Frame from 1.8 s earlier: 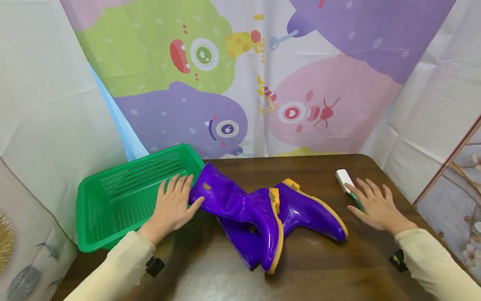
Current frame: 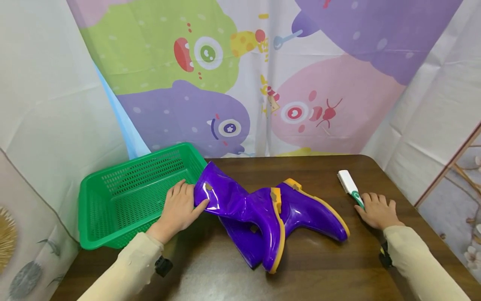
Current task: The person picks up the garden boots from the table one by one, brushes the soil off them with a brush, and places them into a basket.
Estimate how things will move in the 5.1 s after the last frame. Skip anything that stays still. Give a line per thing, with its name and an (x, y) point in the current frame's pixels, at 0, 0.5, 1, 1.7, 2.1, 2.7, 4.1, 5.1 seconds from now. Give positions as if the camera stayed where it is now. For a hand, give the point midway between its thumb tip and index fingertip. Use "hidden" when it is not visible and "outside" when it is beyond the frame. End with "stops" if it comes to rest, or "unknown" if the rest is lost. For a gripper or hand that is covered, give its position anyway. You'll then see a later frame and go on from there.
white brush with green handle: (354, 191) (354, 191) (354, 190) (355, 187) (356, 185) (349, 184) (332, 177) (324, 177)
left hand: (201, 191) (200, 191) (201, 191) (202, 190) (204, 187) (203, 185) (207, 183) (216, 180)
right hand: (351, 199) (356, 198) (358, 196) (359, 193) (358, 190) (351, 189) (337, 184) (326, 183)

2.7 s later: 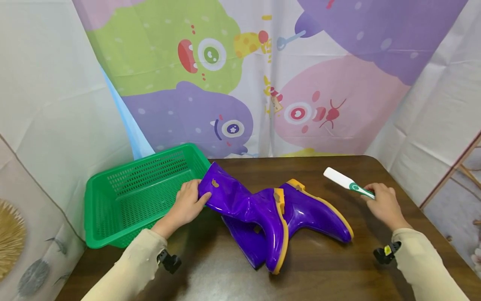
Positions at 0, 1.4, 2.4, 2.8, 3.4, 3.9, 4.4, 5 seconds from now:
purple rubber boot with yellow sole: (254, 208) (256, 208) (262, 206) (264, 205) stops
white brush with green handle: (352, 185) (336, 178) (325, 177) (313, 176) (293, 175) (285, 176) (273, 182) (261, 187)
left hand: (206, 185) (211, 183) (220, 180) (224, 178) (228, 178) (227, 179) stops
right hand: (355, 190) (340, 185) (330, 184) (319, 183) (300, 182) (294, 182) (283, 186) (271, 191)

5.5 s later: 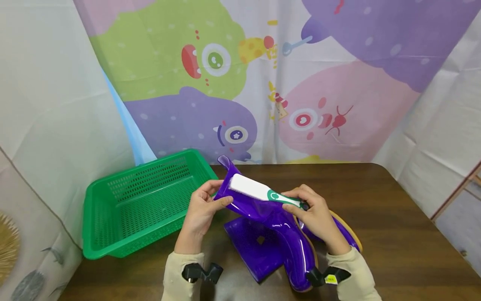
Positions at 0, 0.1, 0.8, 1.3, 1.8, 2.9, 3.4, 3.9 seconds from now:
white brush with green handle: (269, 194) (272, 193) (288, 184) (293, 181) (274, 193) (298, 185) (323, 194) (323, 207)
right hand: (279, 199) (280, 197) (295, 190) (300, 189) (285, 197) (306, 190) (329, 197) (330, 206)

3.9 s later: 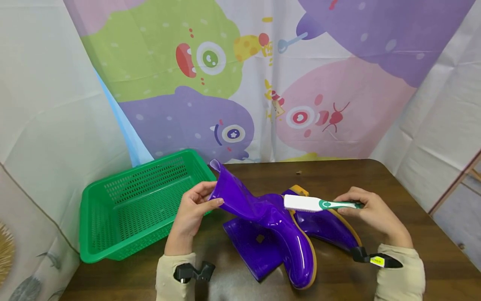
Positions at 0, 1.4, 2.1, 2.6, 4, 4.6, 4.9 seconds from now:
white brush with green handle: (321, 205) (324, 204) (331, 194) (327, 196) (323, 198) (327, 193) (329, 193)
left hand: (221, 190) (222, 191) (221, 191) (221, 189) (220, 191) (228, 187) (233, 185)
right hand: (328, 203) (330, 205) (338, 197) (334, 197) (329, 198) (335, 194) (336, 195)

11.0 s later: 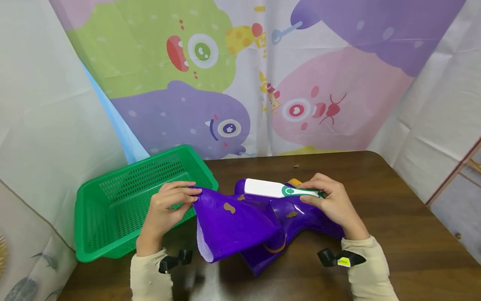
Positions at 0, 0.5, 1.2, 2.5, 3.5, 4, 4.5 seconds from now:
white brush with green handle: (284, 191) (262, 214) (263, 200) (267, 202) (265, 214) (265, 201) (270, 192)
right hand: (294, 191) (273, 207) (274, 200) (278, 199) (277, 208) (277, 200) (281, 195)

